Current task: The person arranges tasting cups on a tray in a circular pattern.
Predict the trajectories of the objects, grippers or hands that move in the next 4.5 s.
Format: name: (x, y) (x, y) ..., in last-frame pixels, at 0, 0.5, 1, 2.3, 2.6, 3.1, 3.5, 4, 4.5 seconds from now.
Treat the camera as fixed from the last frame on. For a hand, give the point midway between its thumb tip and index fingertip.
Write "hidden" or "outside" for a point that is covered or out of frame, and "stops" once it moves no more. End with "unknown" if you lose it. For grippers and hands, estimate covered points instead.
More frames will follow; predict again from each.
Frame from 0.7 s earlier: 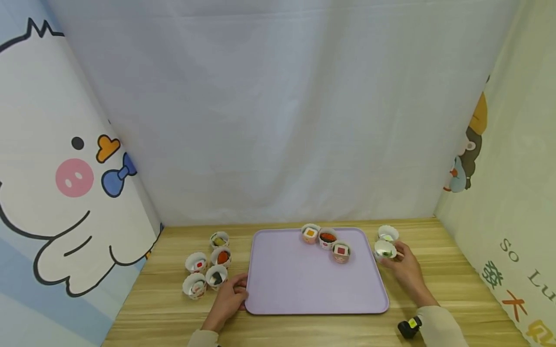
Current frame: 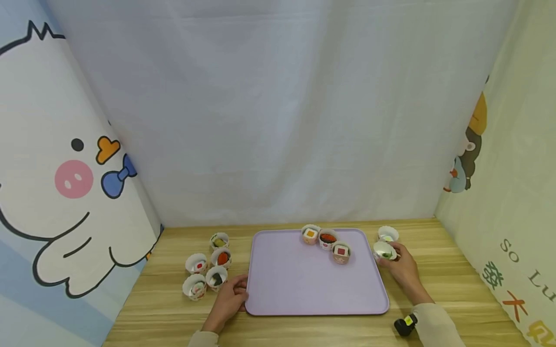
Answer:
white paper cup with green sushi piece: (384, 253) (388, 252) (386, 252) (355, 266) (348, 268) (343, 269) stops
right hand: (374, 247) (379, 247) (377, 247) (347, 260) (341, 262) (337, 263) (337, 263) (338, 263) (342, 261)

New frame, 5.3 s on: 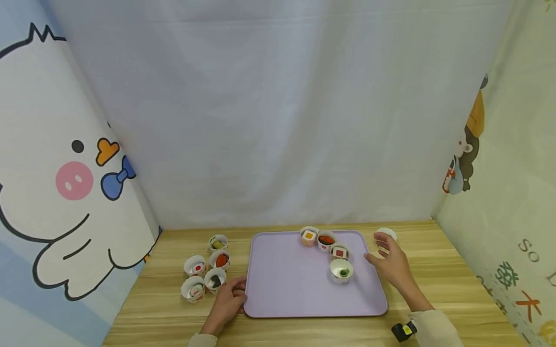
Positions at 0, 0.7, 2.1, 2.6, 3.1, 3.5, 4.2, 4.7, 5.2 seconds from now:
white paper cup with lime-centered square sushi: (387, 234) (387, 234) (386, 238) (386, 238) (392, 235) (394, 235) (382, 252) (371, 263) (364, 272)
right hand: (362, 240) (379, 230) (376, 232) (377, 233) (382, 230) (383, 230) (373, 246) (362, 255) (355, 264)

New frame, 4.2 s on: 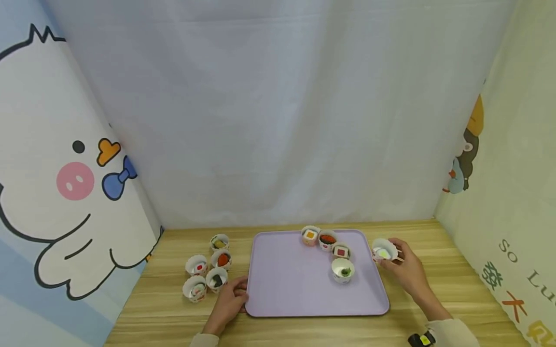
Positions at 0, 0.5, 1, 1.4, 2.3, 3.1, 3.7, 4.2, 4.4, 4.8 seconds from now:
white paper cup with lime-centered square sushi: (384, 252) (372, 262) (365, 272) (359, 281) (349, 292) (340, 292) stops
right hand: (375, 245) (363, 255) (356, 264) (350, 273) (339, 283) (336, 283) (335, 284) (340, 281) (348, 273) (360, 267)

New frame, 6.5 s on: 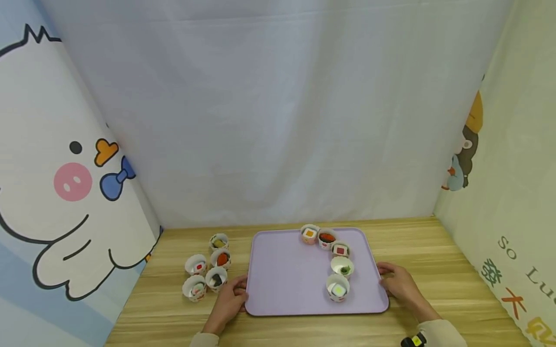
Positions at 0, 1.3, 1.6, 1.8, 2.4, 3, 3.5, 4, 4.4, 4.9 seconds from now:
left hand: (247, 280) (246, 279) (243, 274) (238, 270) (210, 262) (192, 266) (191, 275) (195, 277) stops

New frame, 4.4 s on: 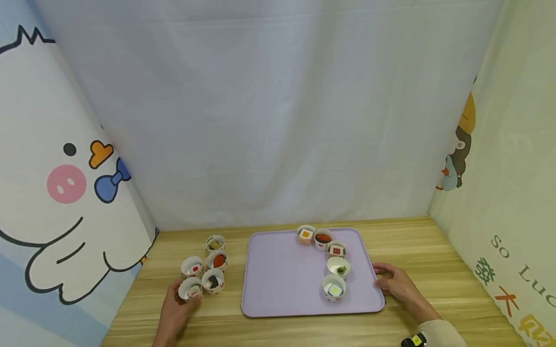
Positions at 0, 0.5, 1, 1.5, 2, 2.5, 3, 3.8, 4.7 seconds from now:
white paper cup with pink sushi piece: (190, 290) (189, 290) (184, 286) (197, 275) (224, 271) (255, 273) (278, 278) (303, 287) (310, 292)
left hand: (194, 281) (192, 280) (188, 275) (203, 265) (228, 261) (256, 264) (279, 269) (303, 279) (307, 284)

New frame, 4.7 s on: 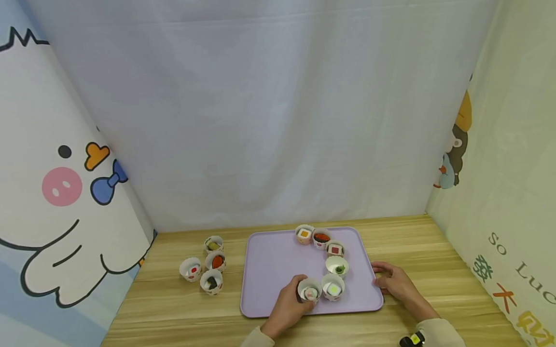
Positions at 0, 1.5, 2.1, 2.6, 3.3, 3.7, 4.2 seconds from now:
left hand: (306, 283) (285, 266) (261, 259) (241, 259) (216, 264) (211, 268) (210, 270)

